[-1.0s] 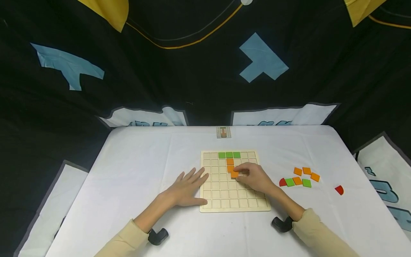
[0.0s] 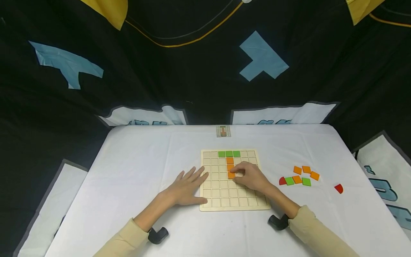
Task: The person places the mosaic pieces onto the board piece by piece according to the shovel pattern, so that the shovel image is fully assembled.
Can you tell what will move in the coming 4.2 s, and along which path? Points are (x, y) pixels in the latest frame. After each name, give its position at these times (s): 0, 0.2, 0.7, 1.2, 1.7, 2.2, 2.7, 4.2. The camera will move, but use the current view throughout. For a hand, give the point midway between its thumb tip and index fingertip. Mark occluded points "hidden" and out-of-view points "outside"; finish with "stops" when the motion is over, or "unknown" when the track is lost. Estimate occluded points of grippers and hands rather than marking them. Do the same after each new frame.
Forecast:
orange square tile: (315, 176) (315, 176) (315, 176) (315, 176) (315, 176) (315, 175) (315, 175) (264, 171)
right hand: (227, 175) (227, 175) (227, 176) (240, 171) (276, 164) (303, 168) (306, 174) (256, 170)

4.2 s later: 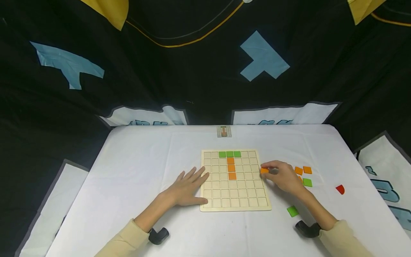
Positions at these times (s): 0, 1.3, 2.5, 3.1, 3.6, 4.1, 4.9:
orange square tile: (265, 171) (234, 183) stops
orange square tile: (308, 170) (308, 170) (308, 170) (308, 170) (308, 170) (309, 170) (269, 170)
right hand: (257, 170) (225, 183) (253, 168) (296, 167) (301, 170) (303, 170) (264, 170)

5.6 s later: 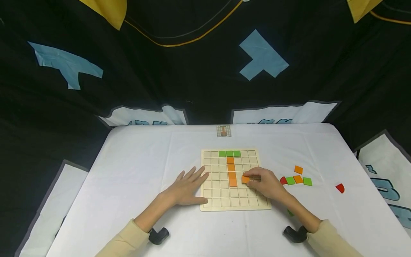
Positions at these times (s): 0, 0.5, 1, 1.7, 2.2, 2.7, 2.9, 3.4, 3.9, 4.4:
orange square tile: (299, 170) (299, 170) (299, 170) (299, 170) (299, 170) (299, 170) (299, 170) (298, 169) (298, 168) (281, 166)
right hand: (239, 179) (237, 181) (236, 182) (235, 183) (253, 175) (293, 169) (295, 170) (294, 169) (293, 168) (277, 167)

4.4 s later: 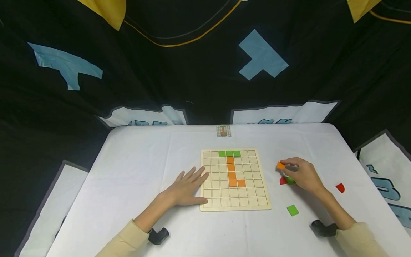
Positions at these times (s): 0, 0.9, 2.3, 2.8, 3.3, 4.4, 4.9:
orange square tile: (281, 166) (231, 184) (225, 184) stops
right hand: (277, 166) (225, 182) (219, 184) (222, 180) (257, 168) (298, 179) (293, 179)

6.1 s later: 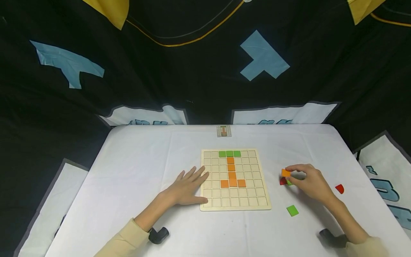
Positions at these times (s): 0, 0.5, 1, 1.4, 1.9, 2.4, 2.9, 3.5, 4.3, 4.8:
orange square tile: (286, 173) (251, 183) (237, 192) stops
right hand: (280, 174) (246, 183) (232, 192) (230, 192) (230, 192) (228, 192) (234, 191) (279, 180) (285, 179) (284, 178)

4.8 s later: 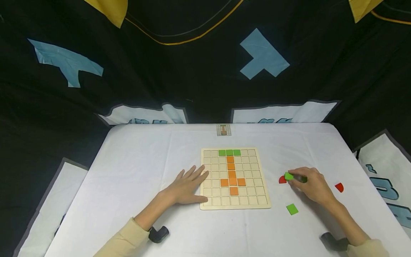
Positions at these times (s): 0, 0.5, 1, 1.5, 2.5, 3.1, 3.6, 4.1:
green square tile: (289, 176) (262, 184) (247, 192) (243, 191) stops
right hand: (283, 177) (257, 184) (242, 192) (238, 191) (240, 189) (283, 180) (299, 181) (301, 182)

